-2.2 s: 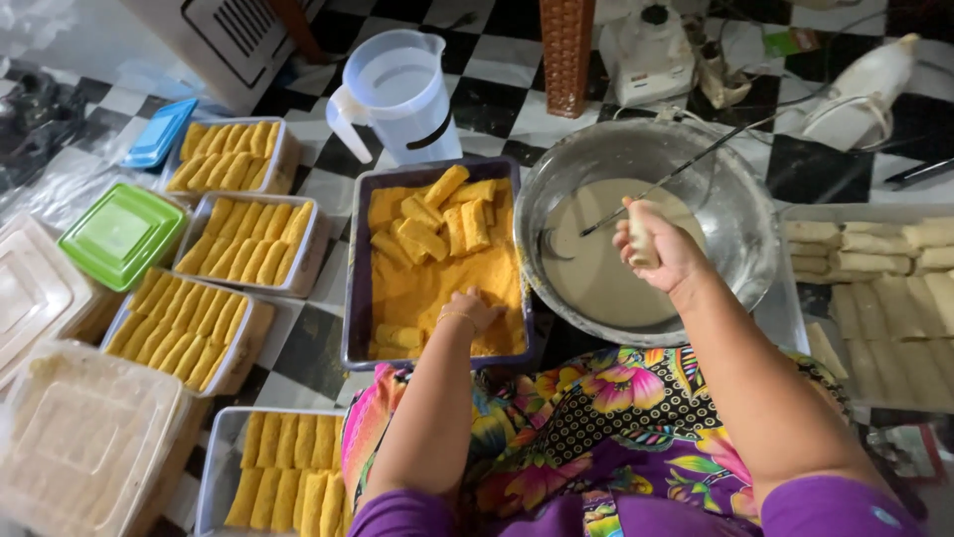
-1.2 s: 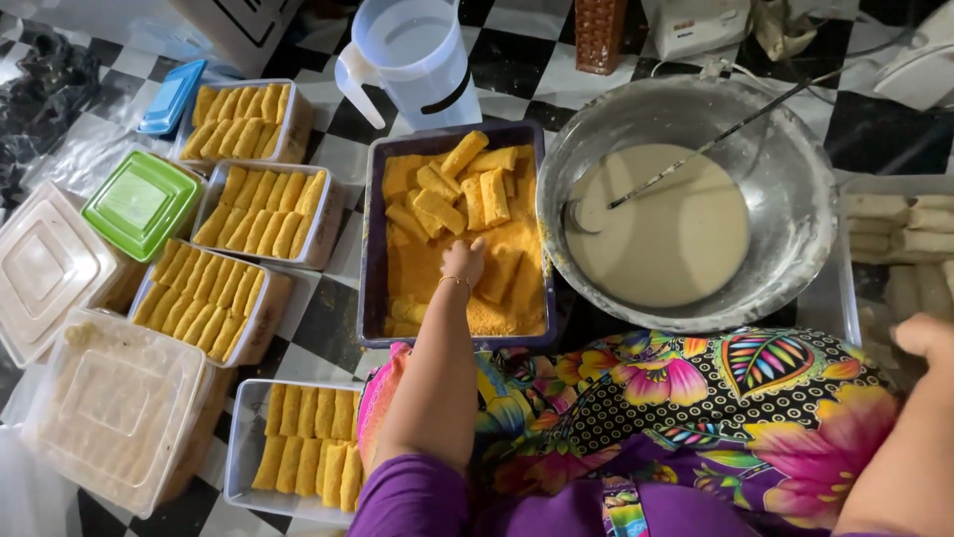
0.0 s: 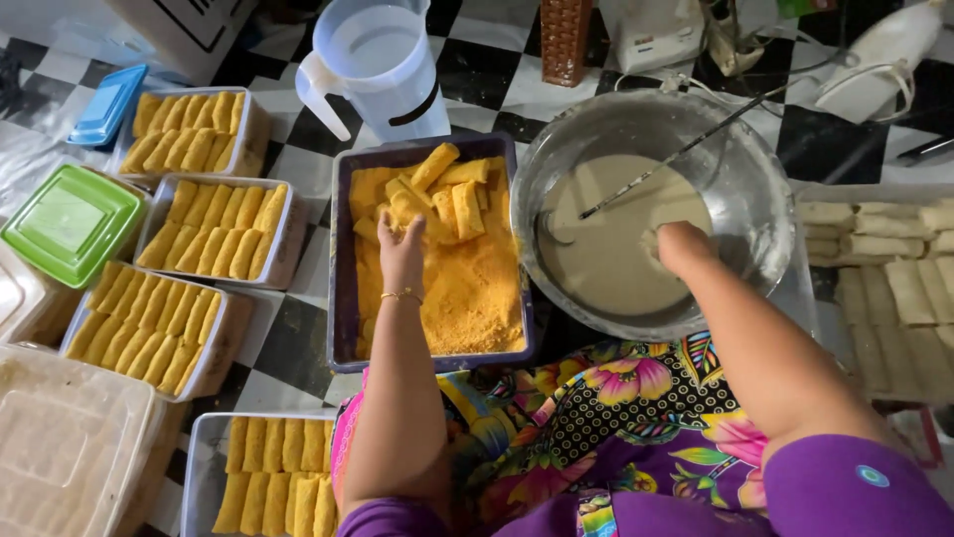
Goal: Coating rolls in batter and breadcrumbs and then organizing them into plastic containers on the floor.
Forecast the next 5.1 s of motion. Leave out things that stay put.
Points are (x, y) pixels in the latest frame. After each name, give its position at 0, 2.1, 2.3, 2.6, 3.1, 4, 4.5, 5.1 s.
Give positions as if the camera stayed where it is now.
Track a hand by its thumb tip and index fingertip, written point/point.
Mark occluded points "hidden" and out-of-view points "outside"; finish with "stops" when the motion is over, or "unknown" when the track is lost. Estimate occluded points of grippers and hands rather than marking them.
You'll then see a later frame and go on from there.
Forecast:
small filled roll: (653, 246) (476, 269) (478, 273) (475, 285) (472, 269) (432, 202) stops
small filled roll: hidden hidden hidden hidden (666, 233) (651, 234) (521, 290) (487, 282)
left hand: (424, 217)/(383, 214) (460, 249)/(457, 255) (494, 288)/(479, 274) (487, 284)/(479, 300) (474, 252)/(464, 255) (495, 287)/(466, 271) (487, 237)/(493, 268) (469, 259)/(449, 262)

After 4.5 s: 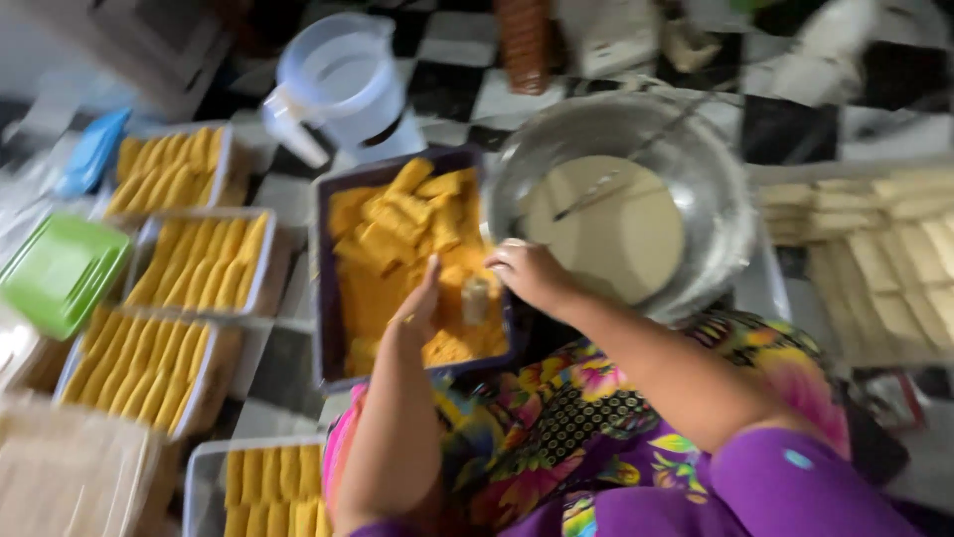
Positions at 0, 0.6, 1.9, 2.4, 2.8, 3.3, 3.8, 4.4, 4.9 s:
small filled roll: (475, 300) (451, 296) (374, 229) (388, 221) stops
small filled roll: hidden hidden (609, 228) (596, 216) (600, 215) (462, 297) (444, 285) (453, 297) (460, 303)
left hand: (437, 253)/(453, 281) (430, 276)/(414, 281) (376, 240)/(358, 233) (464, 293)/(444, 284) (460, 298)/(436, 284) (433, 263)/(428, 287) (453, 293)/(429, 287) (462, 301)/(449, 300) (462, 315)/(448, 302)
right hand: (495, 264)/(488, 262) (781, 203)/(770, 184) (613, 232)/(617, 214) (587, 193)/(572, 203) (575, 183)/(576, 208) (475, 280)/(466, 270) (755, 155)/(752, 147) (772, 192)/(784, 201) (656, 206)/(665, 191)

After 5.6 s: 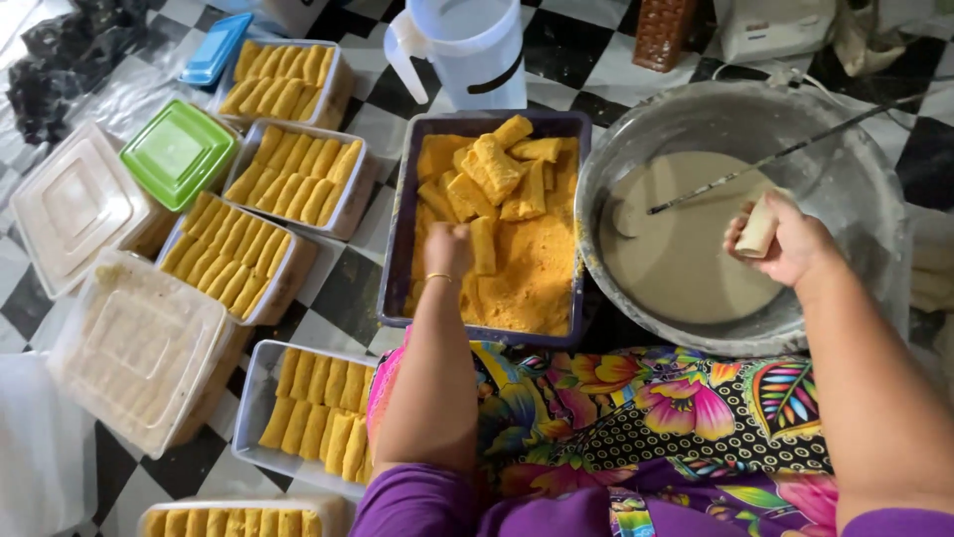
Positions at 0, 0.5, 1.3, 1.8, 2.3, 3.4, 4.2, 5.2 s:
small filled roll: (759, 227) (774, 209) (526, 248) (551, 251) (545, 257) (450, 236) stops
small filled roll: hidden hidden hidden hidden outside (716, 210) (547, 271) (550, 248)
left hand: (474, 235)/(469, 240) (566, 278)/(556, 263) (539, 261)/(521, 256) (533, 218)/(546, 237) (542, 276)/(538, 260) (555, 264)/(534, 234) (538, 231)/(530, 254) (544, 241)/(537, 243)
right hand: (761, 203)/(749, 206) (766, 203)/(765, 186) (800, 180)/(807, 172) (924, 255)/(938, 272) outside (717, 199)/(697, 199) (587, 236)/(580, 234) outside

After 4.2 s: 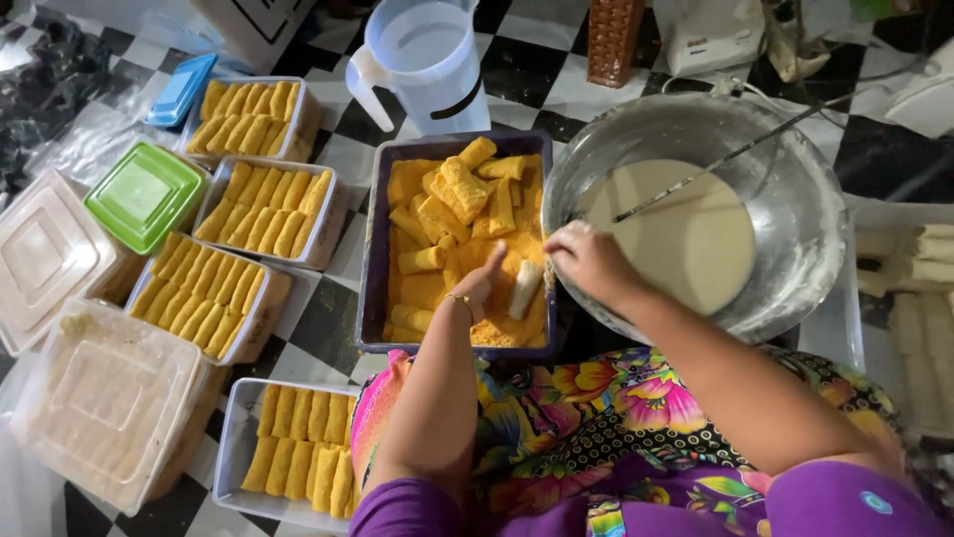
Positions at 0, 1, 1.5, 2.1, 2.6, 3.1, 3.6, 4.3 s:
small filled roll: (523, 289) (525, 267) (519, 281) (418, 226) (426, 243) stops
small filled roll: hidden hidden (798, 199) (682, 240) (697, 233) (545, 277) (537, 266) (533, 274)
left hand: (512, 251)/(506, 274) (518, 260)/(512, 264) (533, 282)/(519, 282) (450, 224)/(401, 215) (527, 290)/(508, 270) (521, 239)/(509, 265) (518, 242)/(503, 264) (526, 296)/(529, 270)
right hand: (558, 253)/(551, 252) (891, 242)/(918, 253) (802, 204)/(815, 198) (674, 229)/(683, 224) (668, 205)/(673, 210) (574, 247)/(568, 242) (934, 231)/(933, 228) (921, 227)/(907, 234)

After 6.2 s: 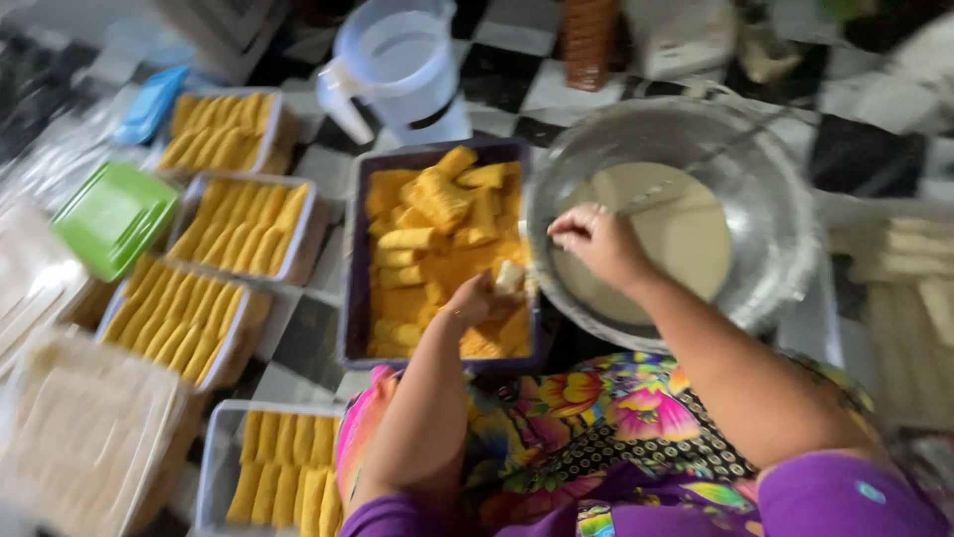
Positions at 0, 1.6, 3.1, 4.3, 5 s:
small filled roll: (510, 277) (482, 292) (420, 224) stops
small filled roll: hidden (844, 227) (515, 275) (490, 275) (462, 296)
left hand: (511, 290)/(505, 291) (492, 279)/(484, 284) (464, 278)/(469, 290) (497, 299)/(482, 272) (464, 283)/(458, 298)
right hand: (560, 238)/(557, 233) (869, 200)/(843, 198) (534, 275)/(521, 253) (681, 225)/(675, 218) (675, 202)/(674, 203)

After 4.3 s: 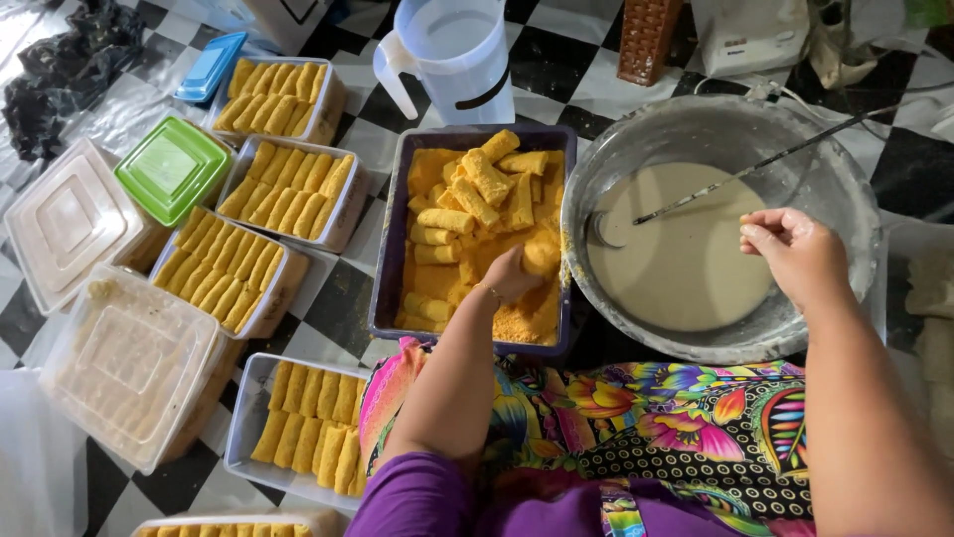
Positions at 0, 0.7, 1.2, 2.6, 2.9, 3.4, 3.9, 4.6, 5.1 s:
small filled roll: (540, 257) (509, 272) hidden (533, 267) stops
left hand: (542, 282)/(531, 254) (513, 260)/(504, 275) (559, 287)/(551, 290) (347, 452)/(348, 447) (334, 518)/(326, 507) outside (307, 486)/(323, 464) (381, 429)/(379, 406) (348, 447)/(335, 431)
right hand: (753, 233)/(748, 225) (749, 211)/(748, 212) (756, 217)/(756, 221) (716, 160)/(716, 155) (717, 209)/(721, 206) (731, 232)/(731, 227) (748, 247)/(749, 244) (748, 252)/(752, 248) (767, 264)/(771, 256)

